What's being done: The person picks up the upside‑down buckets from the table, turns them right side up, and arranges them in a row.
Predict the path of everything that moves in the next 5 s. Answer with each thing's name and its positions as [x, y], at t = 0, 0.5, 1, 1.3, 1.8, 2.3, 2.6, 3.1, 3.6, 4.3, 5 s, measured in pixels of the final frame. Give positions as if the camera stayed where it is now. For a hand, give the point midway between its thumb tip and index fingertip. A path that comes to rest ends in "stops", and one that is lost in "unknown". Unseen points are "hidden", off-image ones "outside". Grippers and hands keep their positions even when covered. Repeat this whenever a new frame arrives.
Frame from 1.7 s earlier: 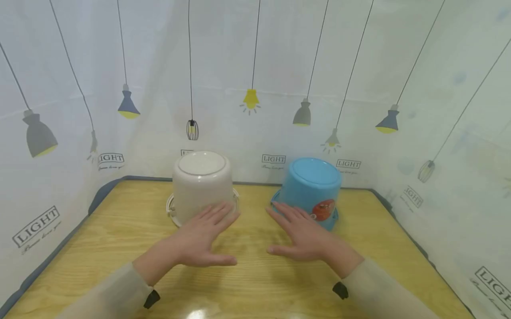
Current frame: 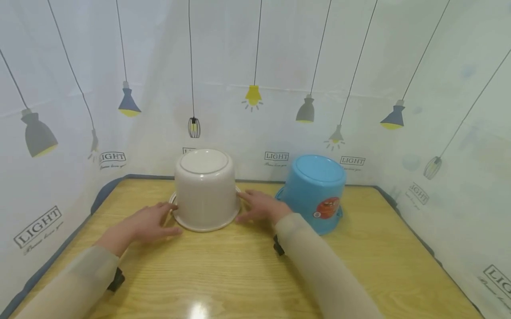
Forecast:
white plastic bucket: [205, 190] [206, 190] [207, 191] [206, 188] [205, 183] [206, 179] [206, 176] [205, 167] [204, 170] [204, 175] [205, 174]
left hand: [185, 215] [186, 215] [185, 212] [182, 208] [180, 203] [180, 199] [179, 198] [176, 189] [173, 182] [173, 178] [175, 177]
right hand: [236, 203] [237, 205] [237, 208] [236, 205] [237, 202] [238, 199] [238, 197] [239, 192] [239, 181] [243, 179] [243, 176]

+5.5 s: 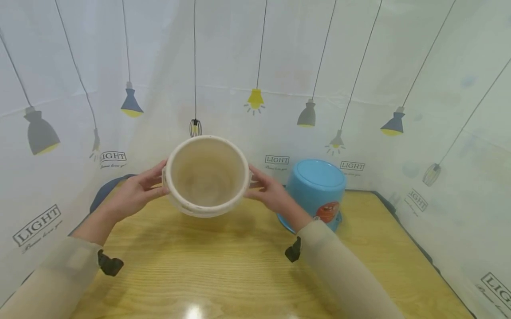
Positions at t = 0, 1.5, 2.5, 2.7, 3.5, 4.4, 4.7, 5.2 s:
left hand: [176, 172] [179, 161] [177, 162] [177, 161] [181, 153] [268, 213] [276, 220] [280, 213]
right hand: [244, 176] [246, 162] [245, 159] [245, 158] [254, 166] [291, 219] [314, 227] [333, 223]

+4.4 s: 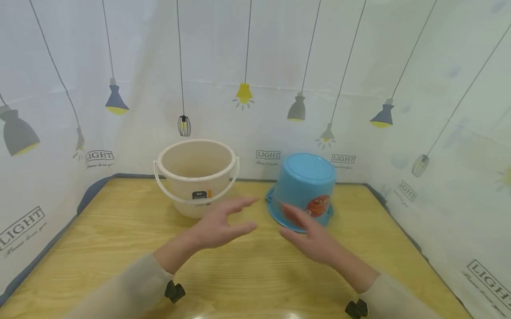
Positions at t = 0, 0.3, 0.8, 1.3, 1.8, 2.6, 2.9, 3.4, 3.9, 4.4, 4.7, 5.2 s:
blue plastic bucket: [303, 191] [303, 191] [303, 191] [303, 191] [303, 191] [301, 193] [301, 193] [300, 188] [301, 185] [301, 181] [302, 174] [302, 168]
left hand: [258, 209] [266, 215] [271, 209] [269, 204] [271, 205] [271, 207] [270, 207] [271, 203] [273, 200] [272, 196] [272, 192] [268, 186]
right hand: [281, 214] [305, 222] [325, 217] [321, 215] [320, 216] [319, 214] [319, 214] [319, 209] [321, 206] [324, 204] [327, 197] [331, 190]

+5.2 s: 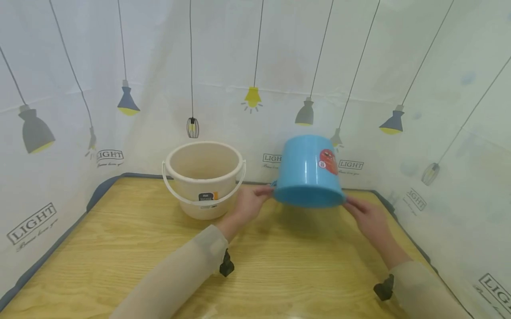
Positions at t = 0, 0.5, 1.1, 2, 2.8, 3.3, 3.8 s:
blue plastic bucket: [310, 173] [312, 179] [313, 186] [315, 180] [313, 183] [311, 189] [308, 193]
left hand: [274, 190] [279, 183] [280, 174] [278, 169] stops
right hand: [338, 196] [343, 191] [345, 185] [352, 173] [348, 171] [344, 168] [336, 174]

